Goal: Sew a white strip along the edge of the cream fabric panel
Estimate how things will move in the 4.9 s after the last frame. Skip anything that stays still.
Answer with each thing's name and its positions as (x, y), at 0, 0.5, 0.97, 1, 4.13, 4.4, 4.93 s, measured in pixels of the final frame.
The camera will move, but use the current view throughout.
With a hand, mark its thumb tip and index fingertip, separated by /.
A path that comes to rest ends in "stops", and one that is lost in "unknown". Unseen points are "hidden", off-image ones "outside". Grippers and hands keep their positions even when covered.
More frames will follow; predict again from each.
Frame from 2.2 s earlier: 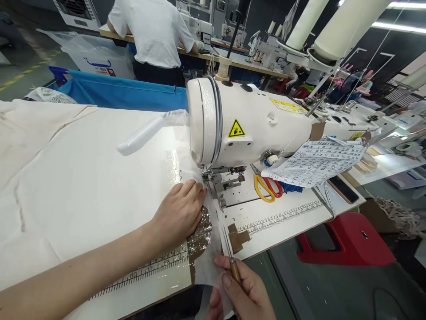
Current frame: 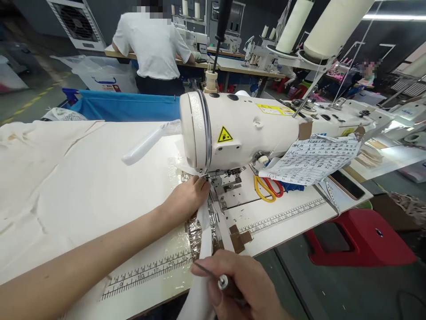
wooden-handled awl: hidden (222, 206) (216, 208) (216, 208) (244, 273) (239, 261) (234, 244)
sheer cream fabric panel: (205, 244) (219, 232) (214, 231) (214, 231) (220, 272) (217, 267) (214, 254)
narrow white strip: (225, 233) hidden hidden hidden (221, 221) (221, 221) (219, 215)
left hand: (200, 187)/(202, 193) (205, 188)/(203, 192) (205, 187)/(203, 190) (205, 187)/(203, 190) (200, 203)/(208, 191) (199, 199)/(209, 193) (196, 200)/(208, 196)

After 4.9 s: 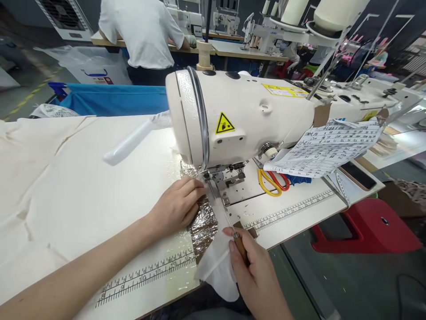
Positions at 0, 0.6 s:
wooden-handled awl: (239, 244) (227, 220)
sheer cream fabric panel: (218, 254) (209, 241)
narrow white strip: (222, 212) (216, 204)
right hand: (233, 244)/(222, 232) (220, 226)/(212, 219)

